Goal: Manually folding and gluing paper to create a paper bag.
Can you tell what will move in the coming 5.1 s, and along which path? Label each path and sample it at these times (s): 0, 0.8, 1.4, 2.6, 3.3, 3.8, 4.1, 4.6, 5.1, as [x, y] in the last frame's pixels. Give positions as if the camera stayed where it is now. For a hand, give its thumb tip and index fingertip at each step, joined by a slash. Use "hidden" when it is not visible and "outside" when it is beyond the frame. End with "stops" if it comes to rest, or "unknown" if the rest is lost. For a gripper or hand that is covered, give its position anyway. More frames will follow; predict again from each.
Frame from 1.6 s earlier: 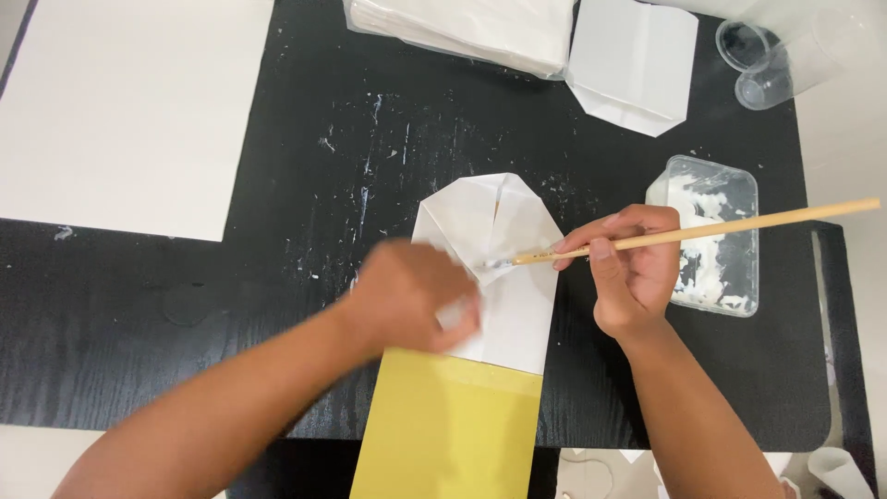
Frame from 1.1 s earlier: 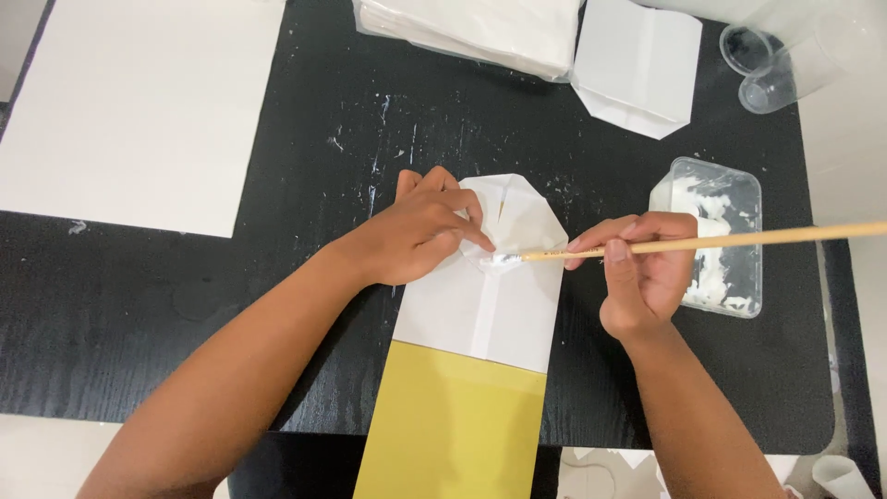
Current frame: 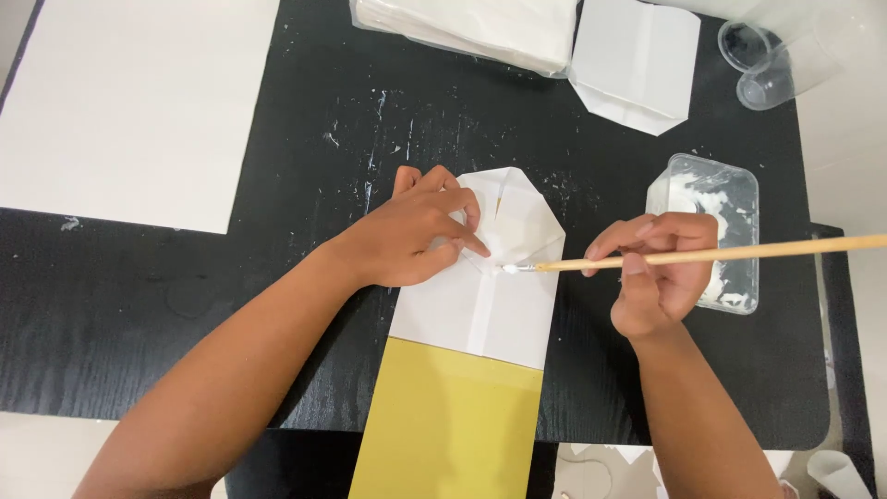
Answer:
long wooden glue brush: [700, 255] [695, 236] [697, 235] [724, 219] [708, 224] [756, 220] outside [810, 182] [759, 171]
right hand: [637, 254]/[646, 234] [620, 251]/[626, 227] [633, 238]/[644, 220] [648, 221]/[667, 200] [617, 231]/[630, 212] [688, 206]/[714, 204] outside [761, 181]/[777, 185] [748, 193]/[770, 173]

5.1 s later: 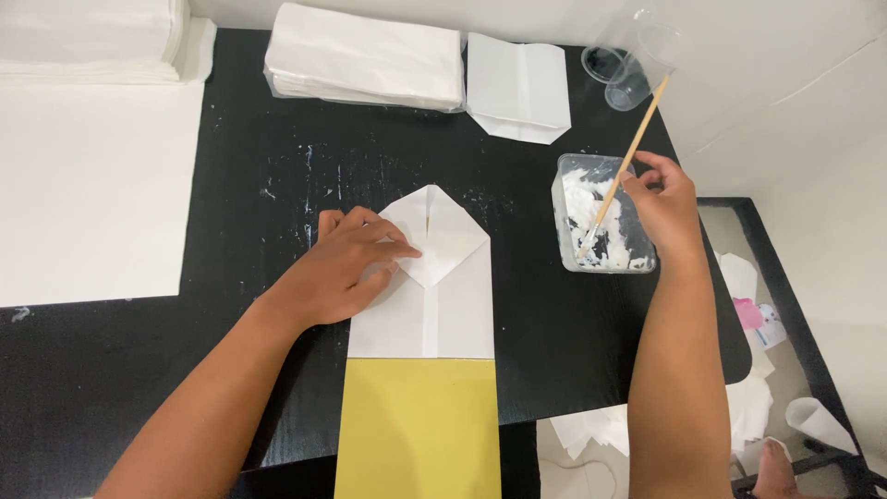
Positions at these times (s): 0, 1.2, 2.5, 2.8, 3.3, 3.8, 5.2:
long wooden glue brush: [629, 157] [612, 171] stops
left hand: [387, 271]/[412, 264] [398, 273]/[414, 250] [404, 274]/[399, 248] [387, 275]/[388, 263] [396, 274]/[414, 240] [374, 279]/[393, 254] [397, 278]/[376, 266]
right hand: [625, 176]/[639, 157] [447, 279]/[433, 252] [440, 262]/[419, 244] [442, 264]/[425, 232] [443, 265]/[430, 249] [432, 274]/[417, 249] [540, 201]/[538, 216]

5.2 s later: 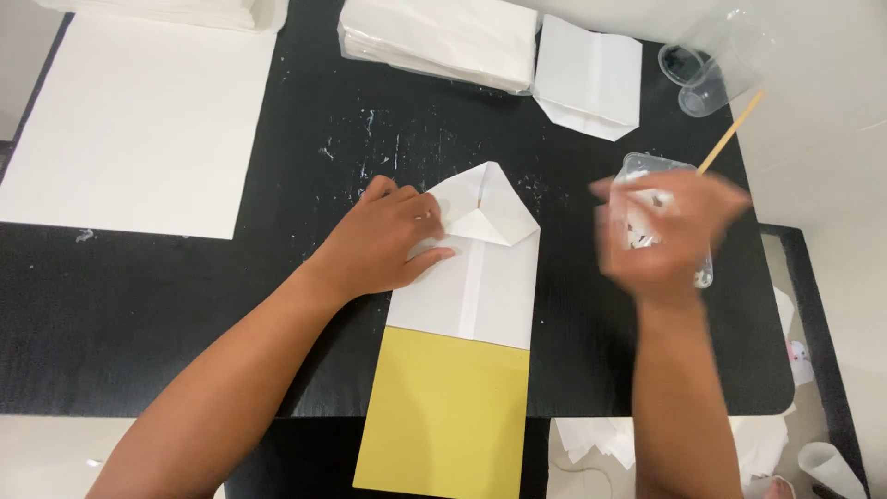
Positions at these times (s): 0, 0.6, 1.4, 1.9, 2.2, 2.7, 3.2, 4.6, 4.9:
long wooden glue brush: [704, 166] [703, 171] [834, 175] [828, 163] [826, 172] [825, 197] [828, 200] [642, 166] [611, 187]
white paper bag with yellow card insert: [462, 310] [464, 310] [463, 310] [465, 308] [465, 307] [469, 317] [473, 320] stops
left hand: [451, 252]/[430, 237] [472, 269]/[473, 210] [466, 274]/[480, 219] [450, 232]/[443, 169] [452, 239]/[440, 164] [452, 247]/[441, 177] [484, 267]/[481, 212] [499, 282]/[496, 215] [496, 283]/[489, 219]
right hand: [617, 193]/[613, 209] [705, 175]/[701, 175] [812, 179]/[820, 174] [778, 174]/[777, 169] [777, 183]/[776, 180] [839, 202]/[839, 192] [844, 202]/[841, 192] [566, 159]/[595, 152] [522, 185]/[546, 168]

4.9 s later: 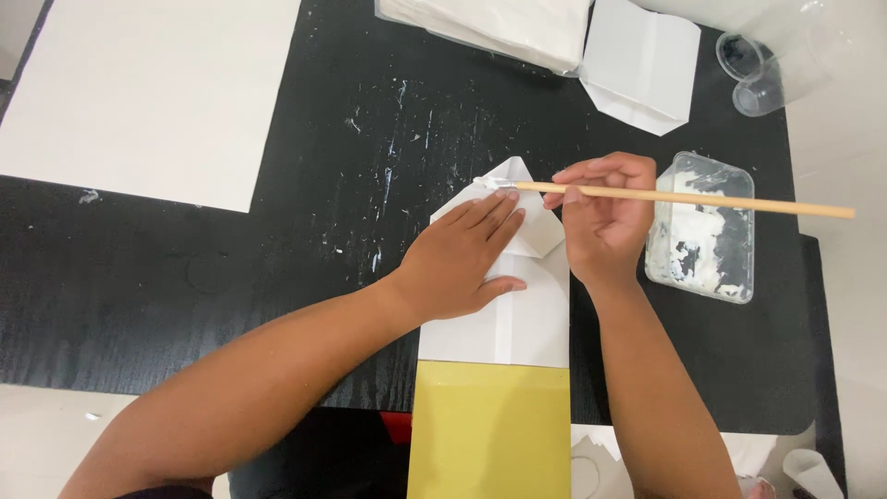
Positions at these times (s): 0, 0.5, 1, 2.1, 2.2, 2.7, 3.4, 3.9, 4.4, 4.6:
long wooden glue brush: [671, 197] [648, 211] [637, 234] [640, 212] [656, 207] [663, 176] [704, 183] [686, 189] [680, 210] [665, 213]
right hand: [570, 185]/[599, 169] [549, 196]/[573, 180] [545, 203]/[563, 188] [549, 192]/[569, 174] [566, 182]/[590, 162] [574, 167]/[592, 174] [611, 159]/[629, 168] [585, 168]/[605, 174] [585, 180]/[603, 174] [581, 184]/[594, 177]

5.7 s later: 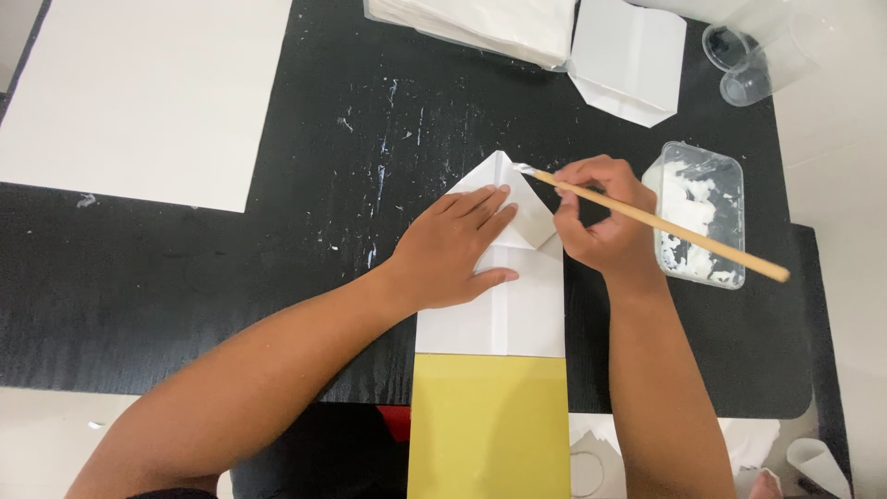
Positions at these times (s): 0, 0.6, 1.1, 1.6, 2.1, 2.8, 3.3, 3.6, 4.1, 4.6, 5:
long wooden glue brush: [649, 219] [652, 212] [648, 209] [622, 204] [631, 199] [846, 148] [756, 176] [741, 178] stops
left hand: [518, 275]/[515, 209] [518, 275]/[514, 209] [518, 275]/[516, 209] [518, 275]/[516, 210] [518, 276]/[516, 209] [514, 273]/[518, 205] [522, 275]/[520, 211] [523, 274]/[520, 210] [492, 233]/[484, 173] [491, 234]/[474, 155] [489, 244]/[481, 153]
right hand: [572, 187]/[572, 184] [571, 192]/[575, 184] [571, 188]/[575, 182] [553, 180]/[561, 171] [557, 177]/[567, 170] [807, 136]/[818, 119] [724, 191]/[768, 178] [716, 191]/[768, 169] [551, 207]/[569, 163] [507, 241]/[531, 190] [518, 225]/[518, 213]

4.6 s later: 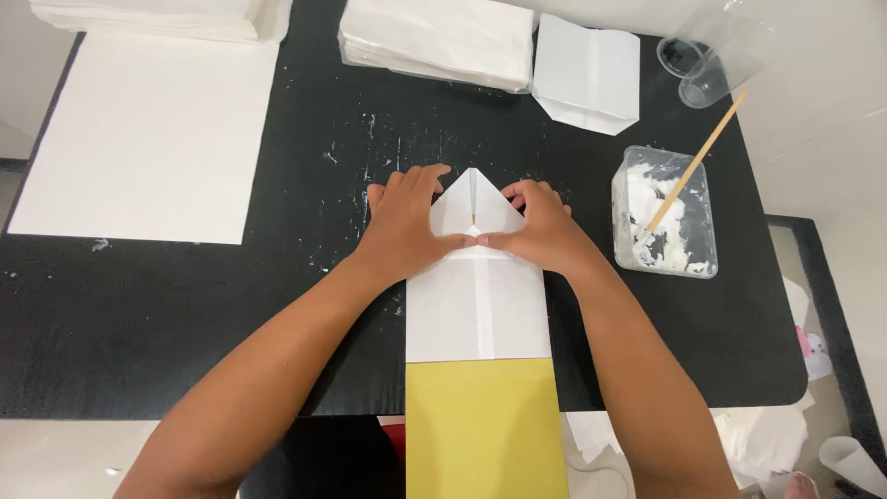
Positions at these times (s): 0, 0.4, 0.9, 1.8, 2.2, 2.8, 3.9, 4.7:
white paper bag with yellow card insert: [478, 330] [471, 341] [467, 343] stops
left hand: [469, 244]/[447, 174] [467, 252]/[452, 171] [461, 252]/[460, 175] [460, 281]/[458, 247] [453, 267]/[449, 240] [450, 261]/[440, 229] [449, 262]/[443, 234] [452, 269]/[460, 250]
right hand: [486, 249]/[506, 201] [493, 234]/[495, 223] [487, 217]/[489, 206] [492, 246]/[474, 244] [488, 245]/[471, 245] [496, 236]/[480, 236] [483, 248]/[465, 252] [489, 236]/[478, 242]

